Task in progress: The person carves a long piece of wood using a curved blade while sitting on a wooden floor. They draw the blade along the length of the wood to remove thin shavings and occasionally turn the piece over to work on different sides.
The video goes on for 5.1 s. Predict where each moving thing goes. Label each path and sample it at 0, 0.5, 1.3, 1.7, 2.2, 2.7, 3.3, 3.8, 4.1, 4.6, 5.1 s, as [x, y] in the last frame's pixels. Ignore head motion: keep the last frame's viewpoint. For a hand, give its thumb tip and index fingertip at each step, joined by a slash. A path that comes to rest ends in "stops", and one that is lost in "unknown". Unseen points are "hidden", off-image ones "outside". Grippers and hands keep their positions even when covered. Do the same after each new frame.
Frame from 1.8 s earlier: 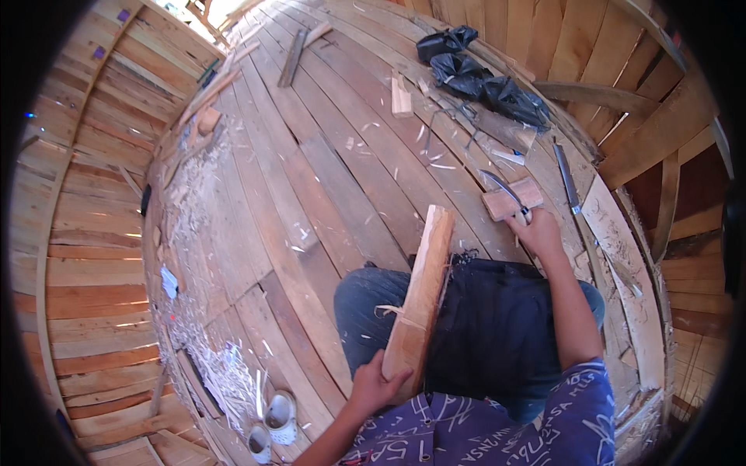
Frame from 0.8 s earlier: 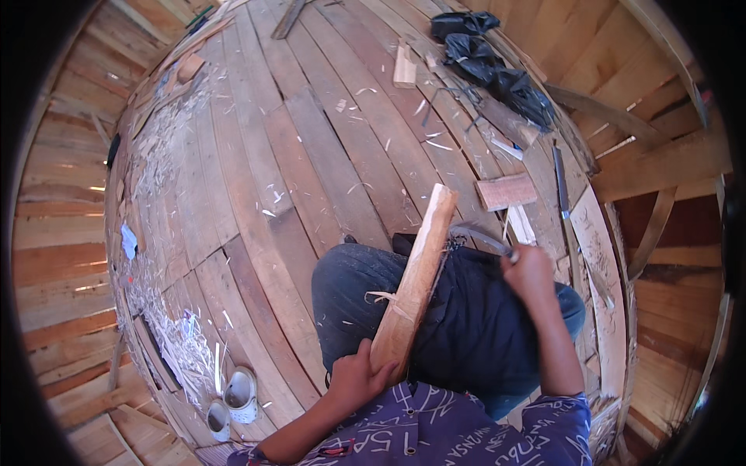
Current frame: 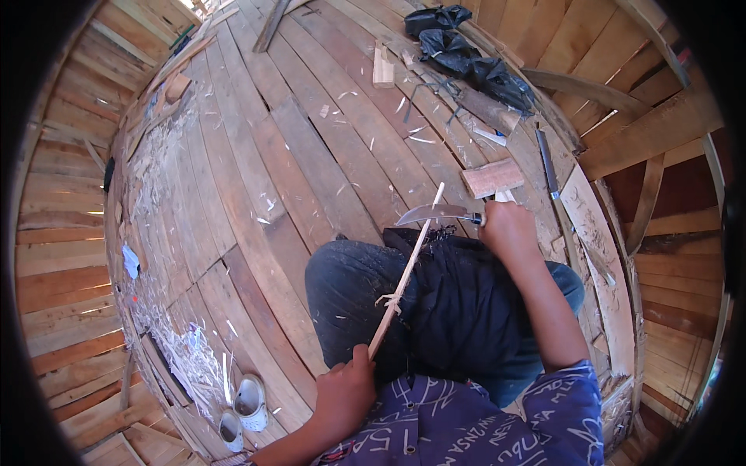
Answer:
long wooden plank: [406, 277] [417, 289] [402, 289] [407, 284] [405, 285] [423, 288] [397, 286] [377, 260] [385, 266] [395, 270] [389, 266]
curved knife: [445, 212] [513, 214] [436, 232] [435, 245] [424, 260] [560, 164] [529, 223] [458, 233] [445, 244] [439, 256] [445, 255]
left hand: [372, 365]/[362, 359] [378, 375]/[367, 368] [385, 367]/[368, 354] [388, 368]/[367, 351] [386, 367]/[366, 350] [387, 369]/[370, 354] [357, 359]/[345, 340] [320, 343]/[327, 314] [319, 346]/[330, 316] [322, 352]/[331, 318] [319, 346]/[329, 316]
right hand: [484, 223]/[488, 223] [527, 239]/[535, 239] [473, 230]/[476, 230] [474, 259]/[478, 259] [460, 273]/[465, 271] [543, 194]/[545, 196] [532, 250]/[545, 248] [473, 273]/[475, 258] [472, 272]/[476, 259] [463, 287]/[469, 269] [459, 289]/[454, 289]

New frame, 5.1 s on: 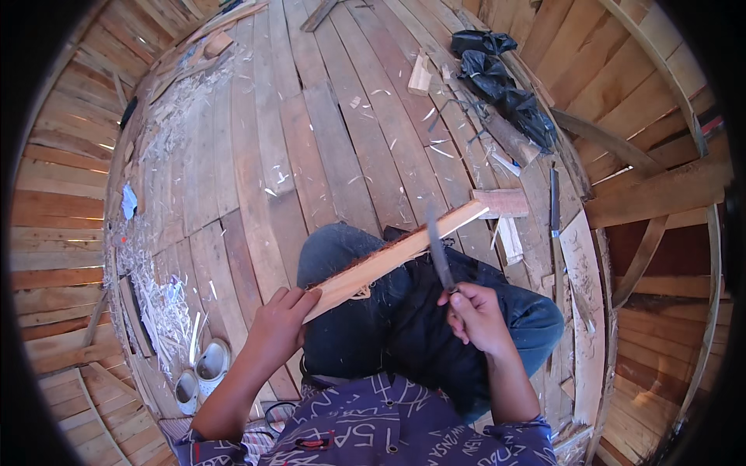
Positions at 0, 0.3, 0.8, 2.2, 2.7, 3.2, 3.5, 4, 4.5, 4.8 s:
curved knife: [442, 261] [423, 270] [416, 265] [394, 284] [403, 273] [398, 276] [430, 256] [426, 266] [433, 251] [390, 273]
right hand: [448, 296]/[443, 296] [432, 306]/[444, 293] [430, 298]/[441, 287] [416, 319]/[415, 309] [414, 317]/[414, 302] [410, 317]/[410, 307] [425, 300]/[433, 286] [424, 301]/[435, 284] [420, 297]/[430, 287] [402, 318]/[401, 315]

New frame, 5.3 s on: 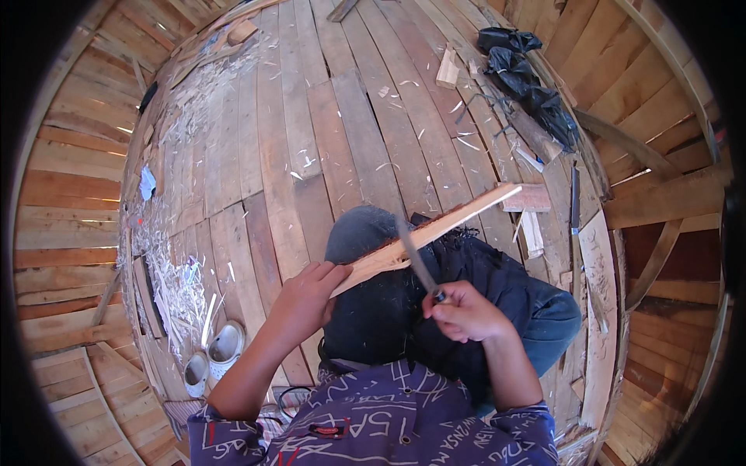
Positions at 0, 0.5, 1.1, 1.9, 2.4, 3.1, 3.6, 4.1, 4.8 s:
long wooden plank: [416, 240] [415, 239] [415, 238] [409, 233] [409, 235] [420, 241] [417, 260] [443, 251] [459, 254]
curved knife: [418, 264] [416, 266] [413, 252] [407, 245] [401, 232] [416, 241] [490, 238] [469, 236] [526, 202]
left hand: [328, 300]/[346, 271] [331, 294]/[347, 270] [333, 298]/[349, 270] [329, 284]/[341, 262] [340, 285]/[350, 259] [372, 292]/[373, 265] [377, 317]/[377, 288] [403, 316]/[391, 297] [410, 328]/[395, 309]
right hand: [426, 307]/[427, 308] [417, 311]/[425, 312] [417, 302]/[430, 304] [399, 293]/[412, 293] [388, 278]/[397, 282] [436, 273]/[441, 270] [494, 259]/[503, 263] [479, 265]/[501, 273] [527, 231]/[545, 242]

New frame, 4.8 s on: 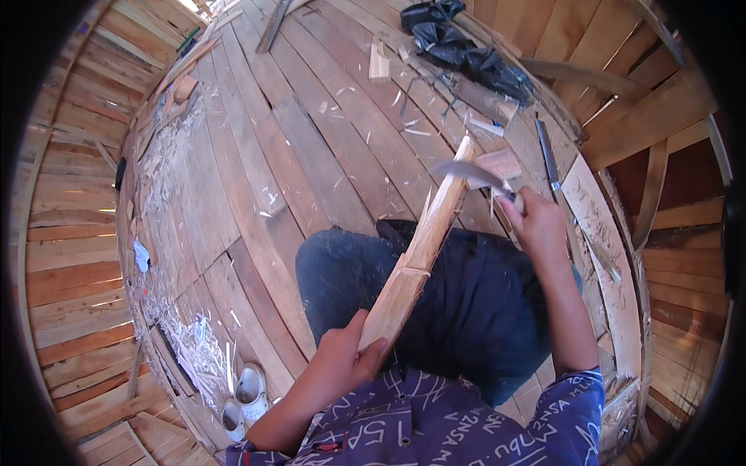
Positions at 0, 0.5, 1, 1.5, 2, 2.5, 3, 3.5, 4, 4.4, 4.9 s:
long wooden plank: [421, 254] [405, 268] [383, 260] [368, 243] [365, 245] [361, 256] [368, 258] [383, 270] [373, 269] stops
curved knife: [483, 177] [565, 173] [413, 215] [419, 183] [386, 200] [567, 145] [388, 217] [544, 133] [405, 222] [400, 199] [383, 228]
left hand: [388, 340]/[371, 324] [377, 354]/[364, 339] [351, 348]/[342, 340] [340, 330]/[330, 322] [338, 331]/[329, 323] [333, 348]/[320, 339] [340, 346]/[329, 332] [339, 357]/[326, 346] [348, 347]/[335, 330] [352, 345]/[336, 337] [357, 343]/[340, 332]
right hand: [492, 208]/[517, 212] [561, 180]/[574, 197] [436, 231]/[467, 229] [439, 201]/[472, 205] [410, 215]/[442, 219] [570, 161]/[582, 177] [410, 233]/[440, 235] [526, 151]/[535, 162] [426, 235]/[452, 241] [416, 210]/[446, 202] [404, 243]/[436, 232]

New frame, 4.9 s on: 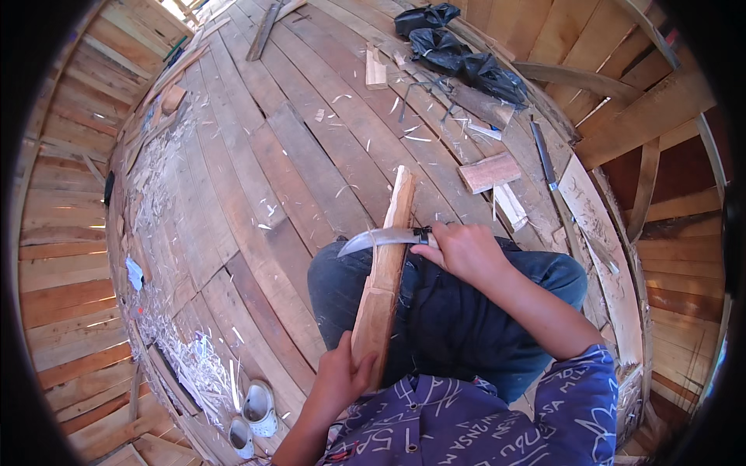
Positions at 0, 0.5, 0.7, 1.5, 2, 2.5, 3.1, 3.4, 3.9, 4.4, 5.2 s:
long wooden plank: [384, 280] [399, 290] [391, 279] [380, 262] [383, 273] [377, 270] [379, 259] [377, 259] [379, 264] [382, 259] [375, 262]
curved knife: [394, 236] [516, 174] [449, 216] [522, 195] [426, 250] [445, 219] [438, 213] [436, 214] [402, 245] [470, 218] [486, 207]
left hand: [375, 355]/[356, 345] [376, 367]/[359, 361] [371, 353]/[359, 337] [346, 358]/[336, 353] [343, 361]/[332, 313] [352, 356]/[339, 308] [352, 355]/[336, 305] [357, 353]/[336, 306] [354, 354]/[336, 307] [351, 357]/[336, 307] [341, 351]/[331, 308]
right hand: [417, 251]/[447, 238] [524, 192]/[542, 198] [477, 238]/[484, 236] [522, 217]/[530, 224] [445, 274]/[461, 275] [461, 228]/[486, 221] [455, 238]/[473, 230] [451, 241]/[463, 237] [434, 239]/[458, 232] [487, 234]/[502, 239] [494, 227]/[505, 245]

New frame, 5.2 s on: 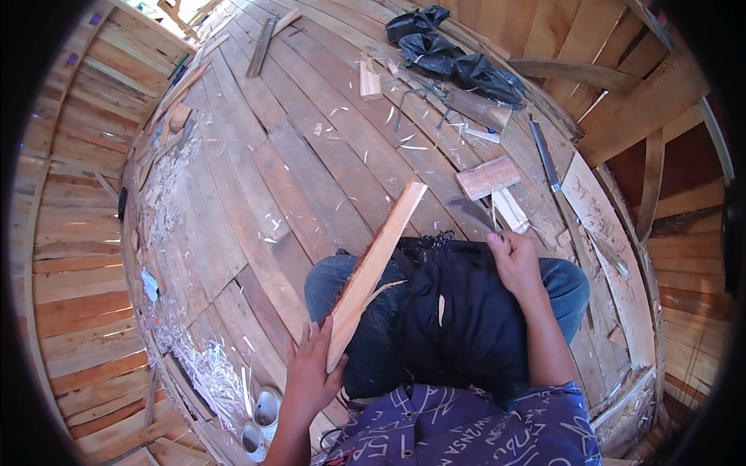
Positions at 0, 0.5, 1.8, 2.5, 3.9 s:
long wooden plank: [369, 274] [362, 268] [356, 269] [355, 273] [352, 263]
curved knife: [480, 214] [394, 244] [520, 121] [485, 134] [444, 172]
left hand: [339, 360]/[328, 319] [326, 347]/[324, 325] [330, 349]/[326, 335] [332, 353]/[328, 338] [336, 346]/[330, 337]
right hand: [488, 235]/[502, 252] [407, 265]/[435, 274] [517, 148]/[528, 174] [488, 156]/[505, 185] [460, 188]/[485, 204]

